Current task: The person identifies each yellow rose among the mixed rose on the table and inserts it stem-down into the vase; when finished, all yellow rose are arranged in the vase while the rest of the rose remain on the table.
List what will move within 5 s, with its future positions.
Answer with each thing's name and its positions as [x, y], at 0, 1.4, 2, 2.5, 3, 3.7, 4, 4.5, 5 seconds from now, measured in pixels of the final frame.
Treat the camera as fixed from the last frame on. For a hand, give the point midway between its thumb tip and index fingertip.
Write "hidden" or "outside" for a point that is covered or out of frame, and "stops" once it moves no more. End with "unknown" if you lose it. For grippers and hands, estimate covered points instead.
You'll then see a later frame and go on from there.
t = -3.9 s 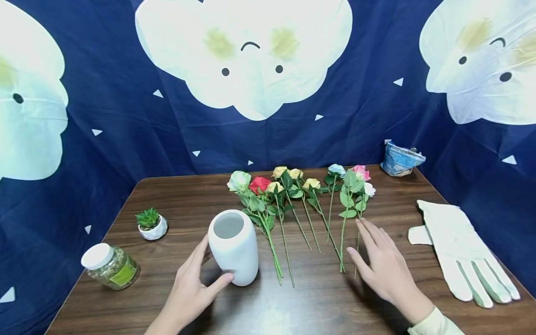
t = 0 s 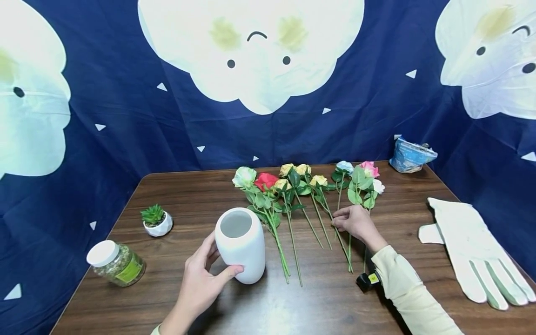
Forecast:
yellow rose: [329, 210] [336, 199] [342, 191] [347, 188] [352, 184] [367, 184] [374, 182] [377, 181] [379, 181]
right hand: [326, 221] [331, 214] [333, 207] [336, 204] [342, 195] [349, 190] [353, 187] stops

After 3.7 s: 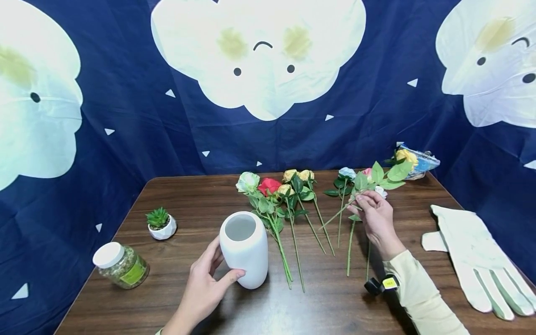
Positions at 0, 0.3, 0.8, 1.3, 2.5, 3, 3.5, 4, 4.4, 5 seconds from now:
yellow rose: [369, 189] [377, 187] [380, 186] [381, 186] [384, 183] [384, 181] [383, 182] stops

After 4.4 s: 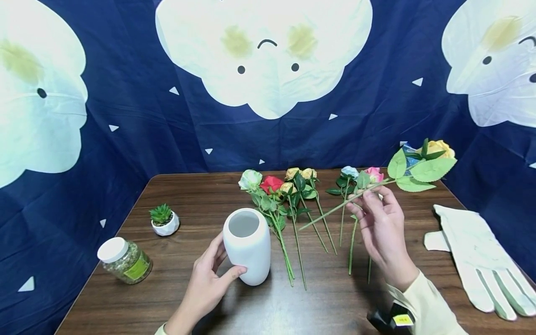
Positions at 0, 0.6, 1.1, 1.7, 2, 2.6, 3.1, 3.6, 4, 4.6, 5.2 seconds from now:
yellow rose: [388, 182] [386, 185] [385, 190] [379, 193] [373, 187] [359, 178] [346, 170] [320, 159] [306, 157] [266, 158] [241, 163]
right hand: [361, 188] [357, 192] [353, 194] [348, 200] [342, 194] [329, 188] [315, 181] [294, 176] [280, 176] [251, 185] [235, 194]

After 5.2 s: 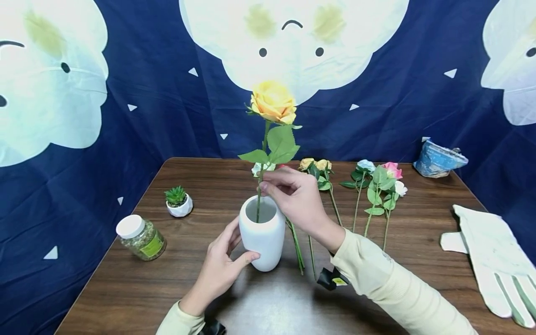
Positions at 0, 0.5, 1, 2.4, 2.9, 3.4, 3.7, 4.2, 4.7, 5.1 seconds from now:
yellow rose: [265, 151] [253, 154] [259, 193] stops
right hand: [253, 183] [246, 186] [264, 180] [335, 188] [335, 193] [333, 199] stops

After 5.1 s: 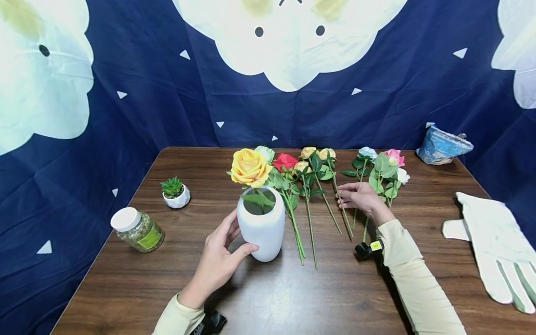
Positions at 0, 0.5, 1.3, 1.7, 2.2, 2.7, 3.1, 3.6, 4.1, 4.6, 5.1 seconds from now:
pale yellow rose: [337, 187] [337, 187] [337, 185] [338, 182] [340, 180] [343, 177] [346, 172] [349, 170] [349, 169] stops
right hand: [332, 191] [331, 192] [331, 192] [332, 189] [333, 188] [335, 184] [338, 179] [341, 177] stops

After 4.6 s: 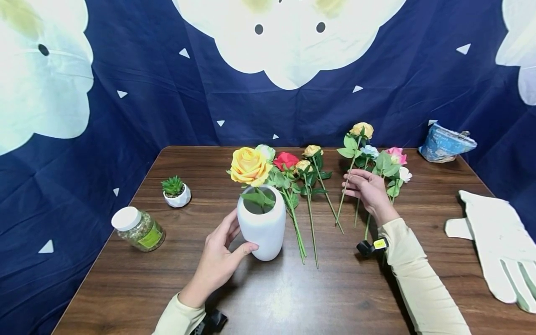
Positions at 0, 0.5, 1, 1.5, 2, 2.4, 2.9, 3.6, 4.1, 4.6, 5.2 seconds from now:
pale yellow rose: [351, 167] [353, 164] [358, 160] [368, 156] [376, 152] [379, 149] [381, 144] [386, 138] [392, 137] [394, 140] [392, 145]
right hand: [342, 174] [343, 173] [345, 170] [351, 165] [355, 160] [356, 156] [357, 152] [355, 151] [357, 153] [354, 157] [350, 159]

